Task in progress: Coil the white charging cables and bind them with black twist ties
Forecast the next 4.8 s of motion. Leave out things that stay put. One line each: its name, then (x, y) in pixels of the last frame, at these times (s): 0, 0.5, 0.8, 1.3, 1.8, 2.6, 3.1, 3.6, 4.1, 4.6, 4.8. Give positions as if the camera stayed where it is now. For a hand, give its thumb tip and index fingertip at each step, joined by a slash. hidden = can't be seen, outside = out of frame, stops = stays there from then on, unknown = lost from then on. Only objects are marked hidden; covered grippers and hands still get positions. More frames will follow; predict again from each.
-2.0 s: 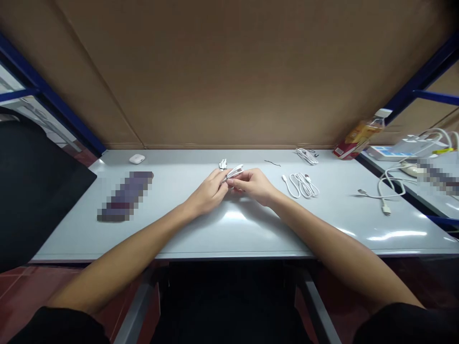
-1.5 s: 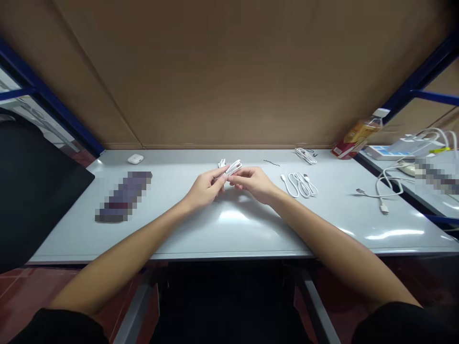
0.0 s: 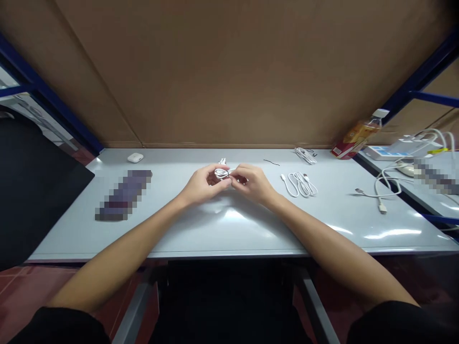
white charging cable: (223, 174) (219, 191) (225, 171) (227, 179) (233, 181) (233, 174) (230, 170) stops
white charging cable: (299, 184) (299, 184) (299, 184) (299, 184) (299, 184) (299, 184) (299, 184) (244, 204) (239, 205) (237, 198) (235, 197)
left hand: (232, 179)/(229, 170) (230, 173)/(227, 177) (225, 175)/(228, 192) (229, 176)/(223, 194) (227, 180)/(222, 191) (233, 185)/(235, 187) (230, 183)/(233, 182) (237, 197)/(240, 192) (227, 197)/(223, 197) (234, 190)/(229, 183) (237, 192)/(233, 187)
right hand: (232, 178)/(232, 184) (228, 185)/(229, 194) (232, 176)/(235, 183) (235, 178)/(233, 187) (241, 179)/(239, 185) (239, 178)/(238, 180) (300, 170)/(304, 164) (253, 195)/(241, 188) (253, 203)/(254, 194) (247, 190)/(240, 179) (243, 193)/(238, 186)

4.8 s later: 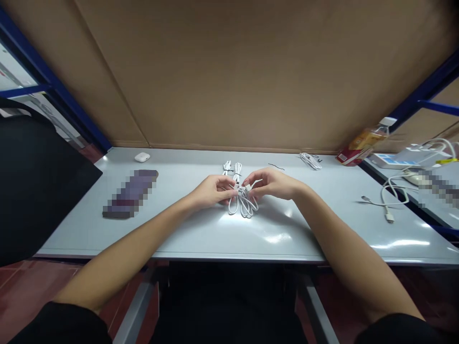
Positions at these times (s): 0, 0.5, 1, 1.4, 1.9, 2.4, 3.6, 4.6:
white charging cable: (243, 200) (243, 203) (242, 203) (241, 205) (244, 204) (237, 199) (239, 188) (240, 191)
left hand: (244, 194)/(238, 190) (241, 198)/(241, 194) (230, 177)/(229, 182) (213, 178)/(213, 184) (222, 195)/(225, 190) (244, 205)/(239, 201) (242, 196)/(241, 190) (247, 199)/(243, 207)
right hand: (249, 196)/(244, 189) (246, 199)/(246, 195) (255, 189)/(250, 183) (277, 189)/(271, 181) (266, 202)/(258, 193) (244, 204)/(255, 197) (236, 174)/(246, 191) (232, 178)/(251, 194)

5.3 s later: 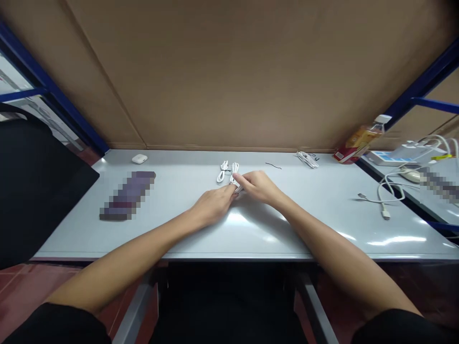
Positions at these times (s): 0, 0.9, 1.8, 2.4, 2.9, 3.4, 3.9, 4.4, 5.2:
white charging cable: (237, 189) hidden (229, 174) (236, 183) (236, 177) (234, 177) (234, 179) (234, 177) (234, 173)
black twist tie: (273, 164) (256, 157) hidden hidden hidden hidden hidden hidden hidden
right hand: (234, 172)/(251, 188) (261, 160)/(262, 164) (228, 185)/(235, 187) (231, 199)/(224, 176) (230, 190)/(232, 182) (230, 187)/(236, 189) (232, 188)/(232, 187) (234, 187)/(240, 189) (233, 180)/(241, 184)

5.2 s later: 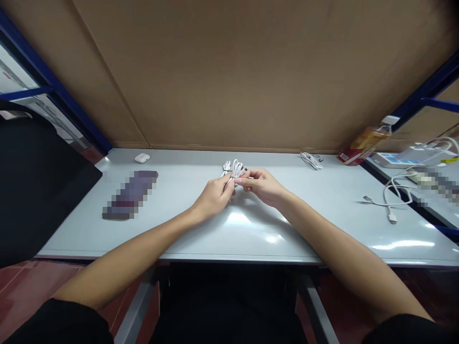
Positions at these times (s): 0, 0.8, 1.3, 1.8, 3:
white charging cable: (236, 174) (225, 198) (240, 180) (249, 175) (245, 174)
left hand: (234, 181)/(238, 187) (236, 179)/(234, 187) (235, 183)/(237, 207) (230, 182)/(232, 186) (231, 189)/(235, 183)
right hand: (235, 181)/(243, 184) (231, 197)/(234, 203) (241, 181)/(246, 185) (253, 176)/(253, 178) (251, 173)/(249, 173)

